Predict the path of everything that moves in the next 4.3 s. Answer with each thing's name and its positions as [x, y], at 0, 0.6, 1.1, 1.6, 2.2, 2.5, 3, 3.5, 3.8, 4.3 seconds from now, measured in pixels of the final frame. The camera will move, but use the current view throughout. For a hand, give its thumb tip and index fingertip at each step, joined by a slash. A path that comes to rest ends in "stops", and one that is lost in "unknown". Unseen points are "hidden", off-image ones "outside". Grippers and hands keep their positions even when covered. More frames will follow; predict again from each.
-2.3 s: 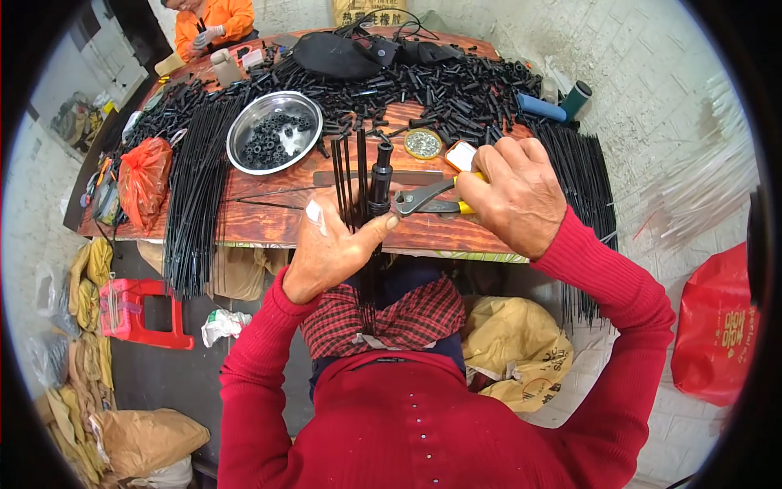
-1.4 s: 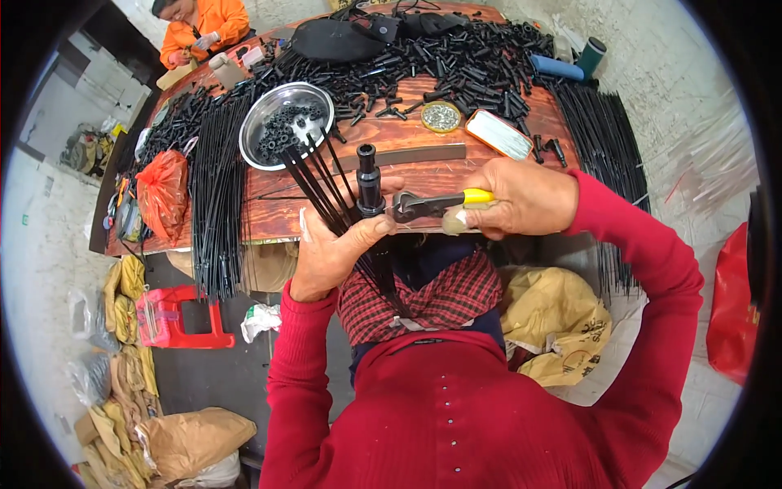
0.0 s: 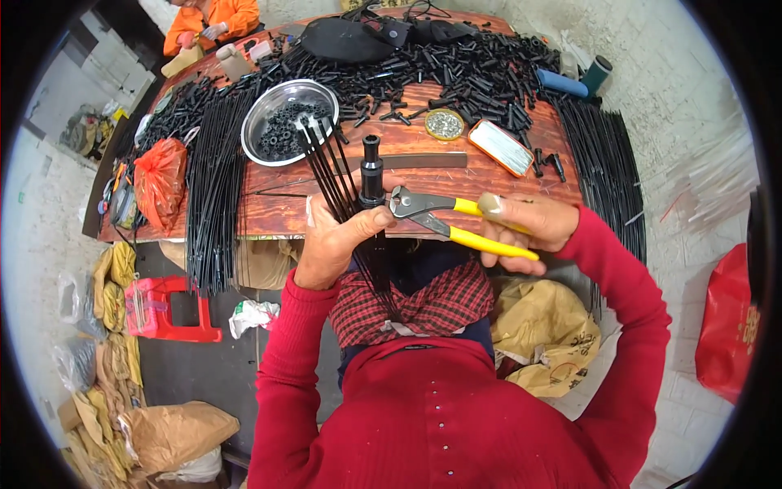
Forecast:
yellow-handled pliers: [455, 220] [464, 217] [468, 200] [447, 217] [441, 239] [431, 221] [439, 222] [455, 242] [455, 225] [456, 217]
black umbrella rib assembly: [363, 227] [372, 230] [362, 223] [360, 223] [357, 239] [340, 235] [350, 227] [366, 233] [365, 226] [366, 224]
left hand: [392, 211]/[395, 181] [401, 215]/[401, 193] [390, 206]/[390, 166] [392, 213]/[392, 174] [386, 228]/[390, 189] [374, 223]/[376, 193] [385, 222]/[387, 195] [398, 229]/[402, 194] [402, 225]/[404, 191] [401, 221]/[402, 193]
right hand: [488, 196]/[490, 260] [493, 237]/[466, 239] [479, 222]/[468, 232] [472, 234]/[455, 230] [462, 248]/[464, 275] [465, 258]/[460, 257] [468, 255]/[473, 220] [481, 289]/[471, 280] [475, 248]/[456, 238] [481, 233]/[457, 210]

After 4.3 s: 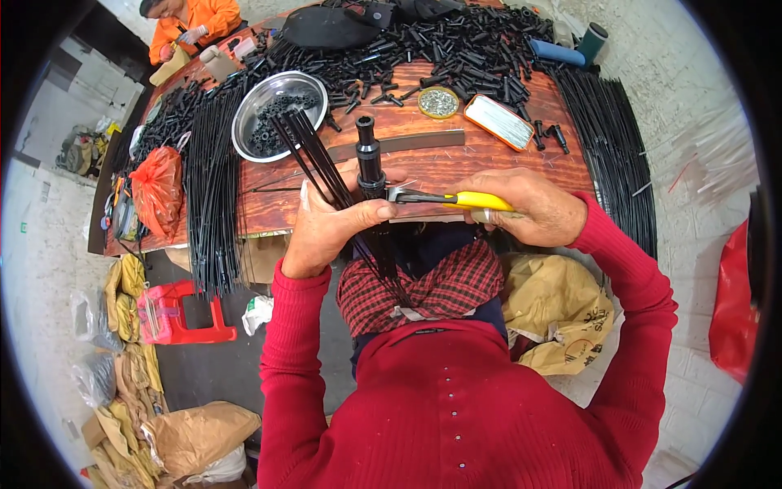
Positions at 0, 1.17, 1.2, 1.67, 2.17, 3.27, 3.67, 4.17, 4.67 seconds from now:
yellow-handled pliers: [455, 200] [462, 224] [468, 215] [479, 114] [431, 103] [441, 85] [445, 85] [435, 89] [432, 148]
black umbrella rib assembly: [360, 215] [342, 208] [345, 204] [358, 177] [350, 169] [350, 169] [354, 167] [371, 173] [370, 187]
left hand: [396, 209]/[396, 180] [340, 175]/[349, 147] [338, 174]/[350, 147] [342, 154]/[368, 133] [337, 134]/[361, 121] [334, 133]/[362, 123] [338, 132]/[366, 123] [397, 152]/[392, 132] [398, 177]/[400, 163]
right hand: [482, 216]/[455, 193] [479, 230]/[468, 226] [482, 225]/[471, 221] [485, 121]/[491, 115] [452, 106]/[454, 102] [449, 97]/[454, 96] [452, 97]/[455, 100] [432, 116]/[430, 122] [415, 174]/[408, 165]

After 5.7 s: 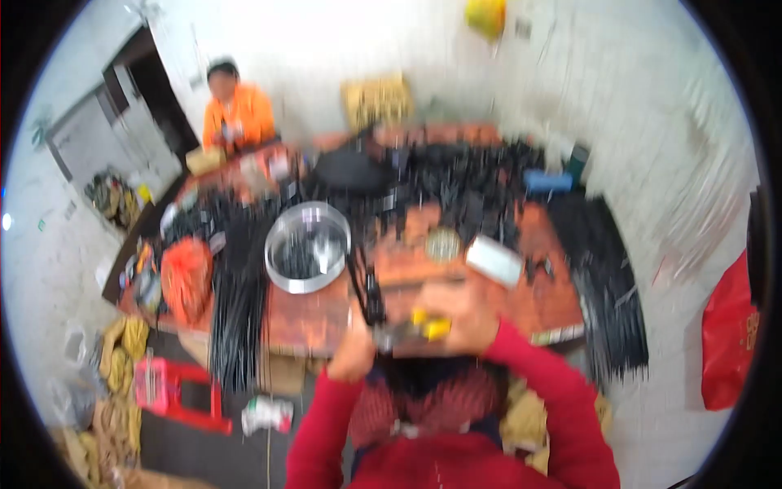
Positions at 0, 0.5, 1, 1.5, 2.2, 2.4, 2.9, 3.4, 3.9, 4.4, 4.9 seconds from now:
yellow-handled pliers: [422, 324] [414, 311] [430, 279] [425, 286] [427, 282] [428, 282] [430, 282] [425, 289] [426, 287] [446, 323] [443, 323]
left hand: [391, 322]/[382, 313] [394, 314]/[395, 311] [373, 300]/[386, 284] [380, 310]/[395, 299] [384, 308]/[398, 294] [385, 309]/[398, 294] [386, 310]/[399, 294] [390, 311]/[396, 295] [388, 313]/[397, 298] [380, 309]/[395, 295] [379, 310]/[397, 298]
right hand: [410, 340]/[415, 314] [408, 324]/[410, 303] [415, 300]/[407, 300] [408, 303]/[397, 307] [408, 299]/[397, 300] [410, 299]/[397, 301] [411, 299]/[400, 302] [406, 311]/[404, 304] [407, 306]/[400, 305] [447, 338]/[440, 337] [447, 339]/[439, 340]

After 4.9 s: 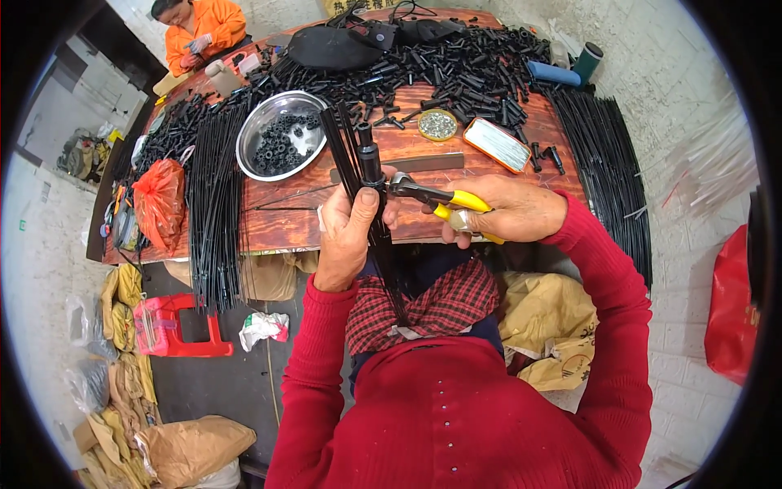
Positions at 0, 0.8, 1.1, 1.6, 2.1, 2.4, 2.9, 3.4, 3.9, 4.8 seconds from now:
yellow-handled pliers: [448, 204] [444, 210] [438, 215] [441, 210] [447, 212] [443, 208] [447, 185] [452, 179] [450, 186] [444, 206]
left hand: [370, 185]/[391, 173] [382, 183]/[391, 169] [374, 189]/[384, 174] [360, 193]/[383, 176] [369, 190]/[393, 176] [371, 185]/[390, 172] [364, 188]/[385, 185] [363, 184]/[388, 192] [373, 187]/[386, 183] [367, 186]/[386, 172]
right hand: [454, 223]/[443, 225] [458, 235]/[453, 224] [445, 228]/[447, 233] [448, 229]/[441, 240] [439, 224]/[452, 250] [439, 221]/[458, 241] [444, 207]/[462, 206] [454, 201]/[473, 198] [455, 207]/[471, 195] [436, 220]/[456, 242]

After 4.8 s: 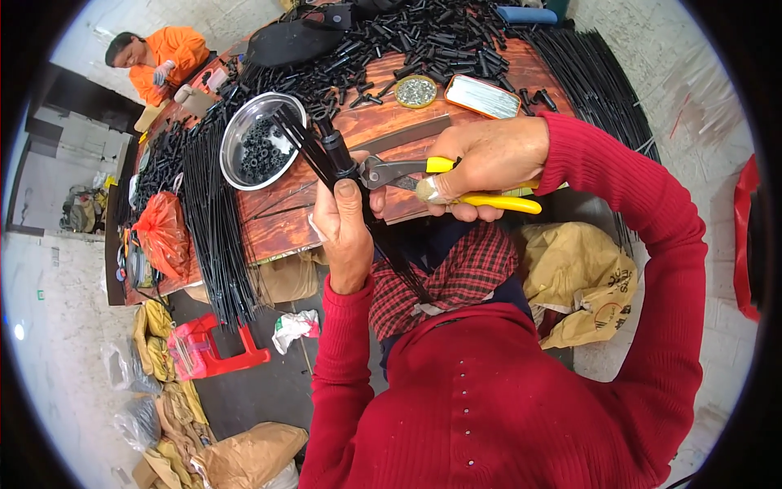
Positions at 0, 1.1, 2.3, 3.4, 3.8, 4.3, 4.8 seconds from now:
yellow-handled pliers: [429, 178] [402, 195] [417, 194] [410, 192] [392, 195] [413, 194] [416, 199]
black umbrella rib assembly: [351, 202] [332, 212] [345, 209] [344, 212] [336, 215] stops
left hand: [342, 176]/[361, 155] [308, 194]/[330, 161] [327, 192]/[342, 159] [328, 191]/[339, 158] [312, 194]/[328, 161] [321, 202]/[342, 169] [326, 204]/[344, 171]
right hand: [422, 195]/[451, 214] [401, 209]/[420, 229] [420, 209]/[442, 231] [429, 202]/[438, 197] [410, 197]/[414, 184] [410, 211]/[427, 230] [416, 216]/[430, 235]

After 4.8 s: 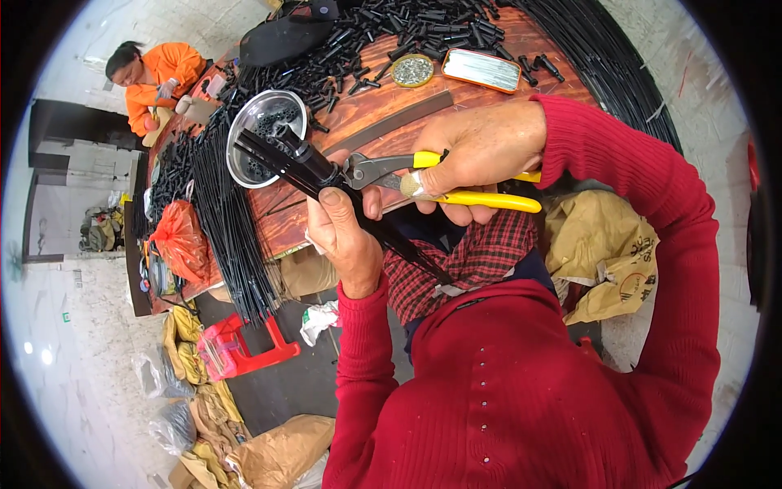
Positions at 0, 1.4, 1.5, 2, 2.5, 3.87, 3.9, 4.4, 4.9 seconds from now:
yellow-handled pliers: [415, 175] [400, 179] [400, 180] [411, 172] [449, 144] [457, 133] stops
black umbrella rib assembly: [341, 203] [335, 205] [335, 205] [338, 200] [343, 204] [492, 199] [474, 198] [416, 168] [405, 172]
left hand: [323, 189]/[341, 155] [305, 195]/[324, 155] [307, 194]/[326, 155] [324, 192]/[339, 156] [367, 215]/[376, 212] [471, 239]/[494, 231] [465, 242]/[485, 235] [434, 224]/[454, 231] [355, 124]/[294, 91]
right hand: [415, 191]/[434, 210] [406, 194]/[430, 209] [407, 194]/[430, 207] [424, 189]/[439, 189] [454, 156]/[459, 133] [483, 222]/[477, 228] [459, 223]/[454, 228] [381, 177]/[401, 198] [376, 183]/[394, 205]

